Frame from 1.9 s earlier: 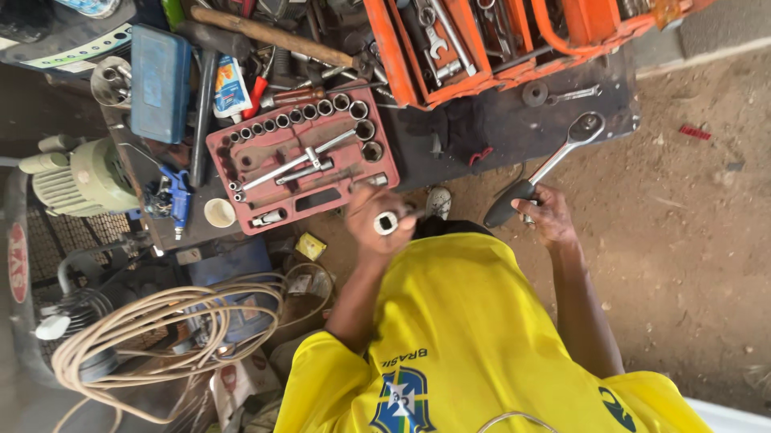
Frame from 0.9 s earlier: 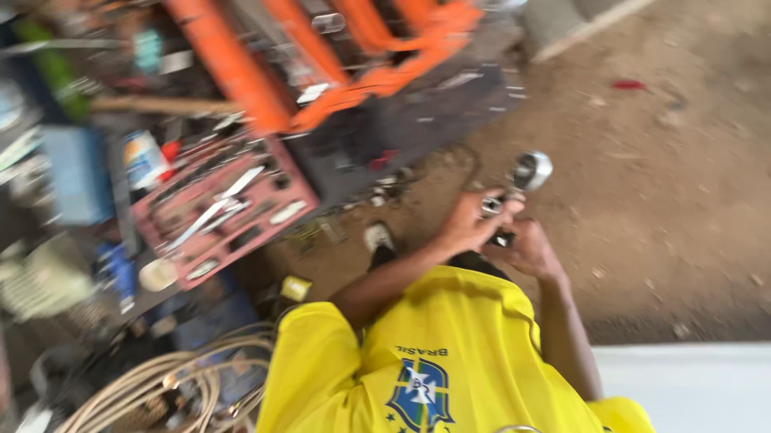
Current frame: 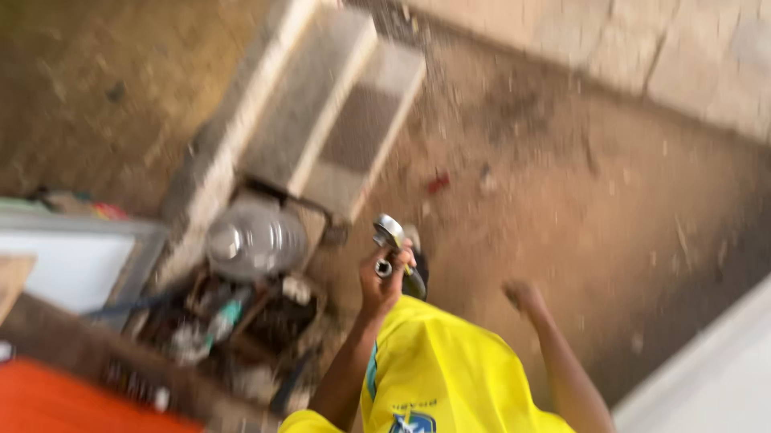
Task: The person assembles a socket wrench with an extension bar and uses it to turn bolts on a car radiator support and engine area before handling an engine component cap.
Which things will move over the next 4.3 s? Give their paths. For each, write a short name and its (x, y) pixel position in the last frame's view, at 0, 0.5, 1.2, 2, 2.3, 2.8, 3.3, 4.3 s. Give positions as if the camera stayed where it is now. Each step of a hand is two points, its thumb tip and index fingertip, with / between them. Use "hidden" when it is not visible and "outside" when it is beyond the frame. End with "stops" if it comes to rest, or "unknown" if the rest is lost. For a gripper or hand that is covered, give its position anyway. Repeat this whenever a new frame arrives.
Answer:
ratchet wrench with black handle: (401, 255) (433, 6) outside outside outside outside outside outside
long steel extension bar: (383, 268) outside outside outside outside outside outside outside
left hand: (406, 254)/(409, 246) outside outside outside outside outside outside outside
right hand: (497, 284)/(503, 298) (509, 136)/(513, 150) outside outside outside outside outside outside

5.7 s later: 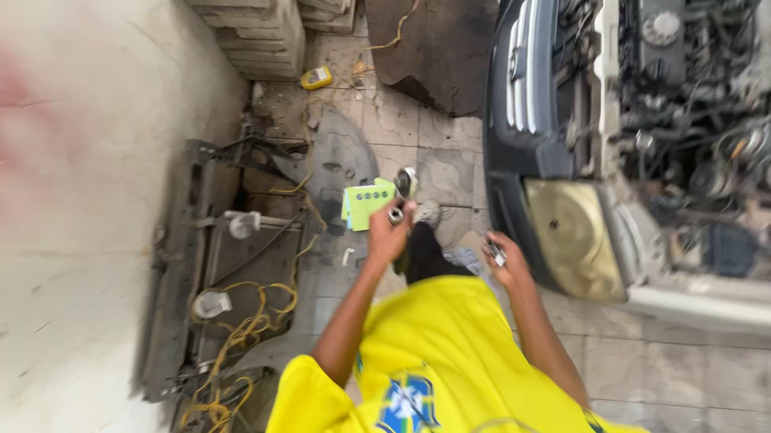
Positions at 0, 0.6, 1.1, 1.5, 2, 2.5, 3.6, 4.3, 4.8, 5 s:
ratchet wrench with black handle: (404, 214) (407, 31) outside outside stops
long steel extension bar: (395, 215) outside outside outside outside outside outside outside outside outside
chrome socket: (496, 255) (474, 28) outside outside outside outside (474, 5) outside outside outside
small chrome socket: hidden hidden hidden hidden hidden (463, 7) (451, 20) stops
left hand: (414, 203)/(410, 208) outside outside outside outside outside outside outside outside outside
right hand: (492, 234)/(490, 236) (472, 15)/(470, 19) outside outside outside outside outside outside outside outside

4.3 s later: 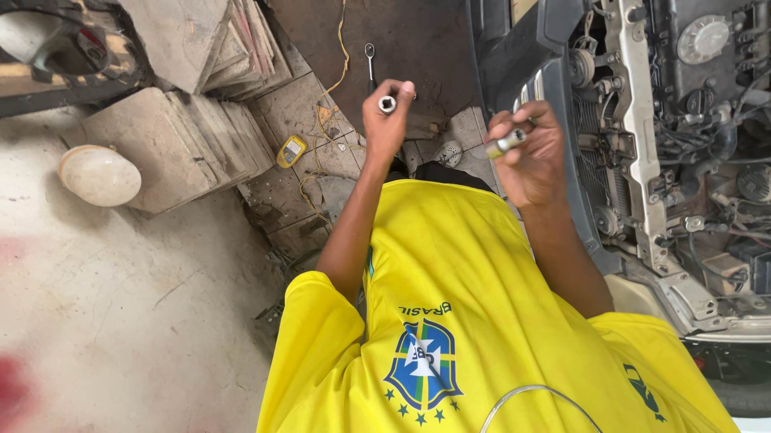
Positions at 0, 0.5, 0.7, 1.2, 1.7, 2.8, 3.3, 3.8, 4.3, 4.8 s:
long steel extension bar: (387, 105) (477, 149) (510, 163) (517, 178) (517, 181) (478, 153) (468, 123) (452, 126) (443, 125) (438, 133)
chrome socket: (508, 141) (557, 146) (583, 153) (602, 165) (575, 164) (565, 191) (630, 144) (605, 154) (564, 166) (565, 177)
left hand: (410, 84)/(412, 95) (528, 140)/(522, 130) (563, 166)/(562, 140) (567, 174)/(581, 138) (563, 174)/(576, 144) (546, 192)/(551, 174) (465, 90)/(448, 99) (320, 49)/(339, 87) (309, 52)/(333, 90) (301, 71)/(326, 103)
right hand: (507, 155)/(517, 121) (561, 159)/(604, 116) (578, 166)/(634, 125) (607, 178)/(674, 122) (561, 178)/(593, 153) (562, 198)/(589, 186) (633, 161)/(626, 137) (600, 168)/(616, 144) (551, 179)/(580, 153) (552, 183)/(564, 160)

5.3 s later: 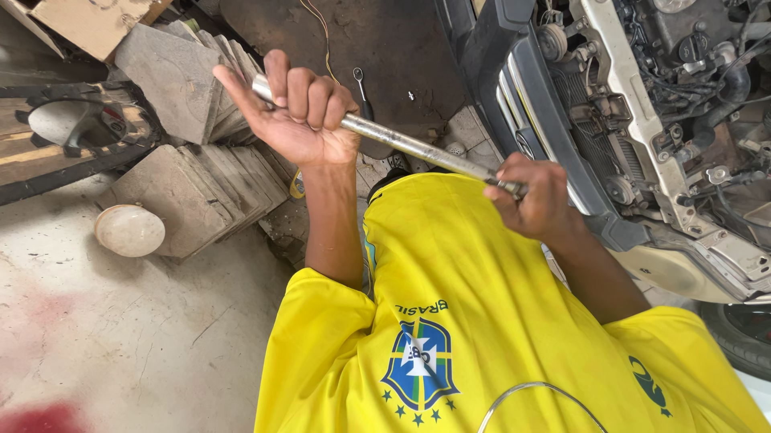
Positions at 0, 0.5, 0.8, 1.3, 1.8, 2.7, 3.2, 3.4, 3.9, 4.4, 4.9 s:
ratchet wrench with black handle: (363, 94) (363, 94) (363, 94) (363, 94) (363, 94) (406, 109) (493, 132) (553, 136) (640, 197) (690, 208) (699, 191)
long steel extension bar: (376, 132) (383, 129) (382, 118) (332, 138) (327, 165) (316, 177) (401, 101) (470, 106) (594, 128) (644, 119) (684, 86)
chrome socket: (511, 186) (520, 187) (496, 146) hidden hidden hidden hidden hidden hidden (618, 75) (655, 13)
left hand: (225, 67)/(279, 102) (259, 57)/(290, 96) (252, 108)/(332, 110) (330, 147)/(351, 137) (329, 161)/(333, 161) (321, 175)/(327, 174) (399, 102)/(403, 111) (474, 82)/(471, 109) (618, 113)/(606, 134) (700, 126)/(655, 142) (749, 110)/(688, 121)
right hand: (486, 190)/(513, 168) (491, 193)/(516, 174) (500, 133)/(491, 137) (423, 141)/(425, 143) (396, 134)/(396, 122) (409, 126)/(413, 132) (480, 164)/(486, 167) (532, 164)/(541, 171) (609, 211)/(597, 227) (650, 220)/(638, 231) (660, 195)/(654, 200)

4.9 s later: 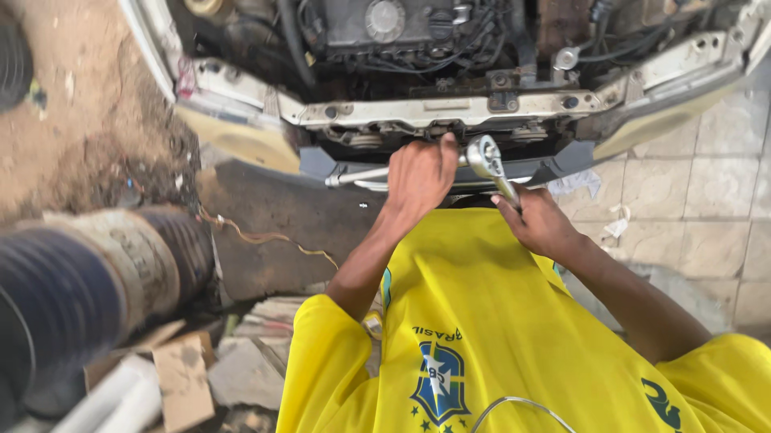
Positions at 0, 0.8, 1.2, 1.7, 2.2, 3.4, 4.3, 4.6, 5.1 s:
ratchet wrench with black handle: (504, 184) (540, 199) (571, 193) (607, 183) (641, 172) (467, 164) (484, 146) (487, 129) (491, 130)
long steel extension bar: (404, 170) (456, 160) (489, 151) (518, 147) (562, 157) (433, 152) (430, 113) (427, 100) (423, 120)
chrome socket: (335, 180) (416, 157) (441, 144) (460, 147) hidden hidden (363, 109) (367, 93) (361, 140)
left hand: (449, 136)/(437, 169) (496, 138)/(491, 164) (536, 130)/(526, 155) (573, 123)/(561, 148) (575, 129)/(567, 151) (460, 147)/(438, 130) (499, 115)/(490, 103) (496, 98)/(486, 85) (503, 95)/(483, 94)
right hand: (495, 200)/(502, 196) (535, 213)/(536, 203) (561, 209)/(563, 206) (584, 196)/(592, 204) (613, 187)/(620, 175) (472, 178)/(485, 170) (472, 155)/(482, 158) (476, 141)/(488, 139) (484, 140)/(492, 139)

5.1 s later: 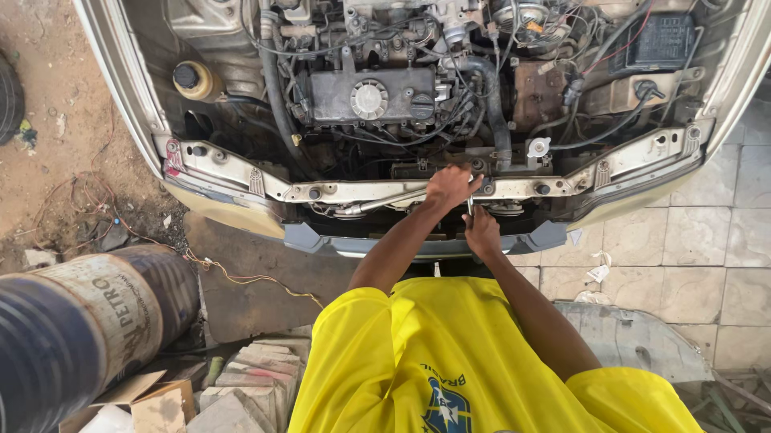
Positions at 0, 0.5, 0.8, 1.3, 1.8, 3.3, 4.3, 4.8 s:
ratchet wrench with black handle: (471, 209) (468, 211) (467, 207) (475, 209) (514, 233) (581, 275) (570, 275) (586, 291)
long steel extension bar: (407, 195) (408, 197) (411, 206) (413, 206) (432, 215) (456, 247) (450, 248) (456, 258)
chrome socket: (347, 212) (347, 215) (362, 229) (371, 226) (389, 217) (381, 222) (339, 203) (357, 221)
left hand: (483, 177)/(464, 172) (479, 182)/(461, 169) (467, 193)/(454, 172) (451, 194)/(446, 182) (484, 209)/(472, 210) (509, 271)/(513, 260) (514, 279)/(517, 279) (514, 286)/(518, 282)
right hand: (465, 215)/(473, 214) (462, 215)/(471, 215) (463, 215)/(470, 215) (471, 217)/(474, 225) (506, 245)/(505, 229) (584, 268)/(585, 259) (549, 280)/(563, 266) (541, 319)/(575, 280)

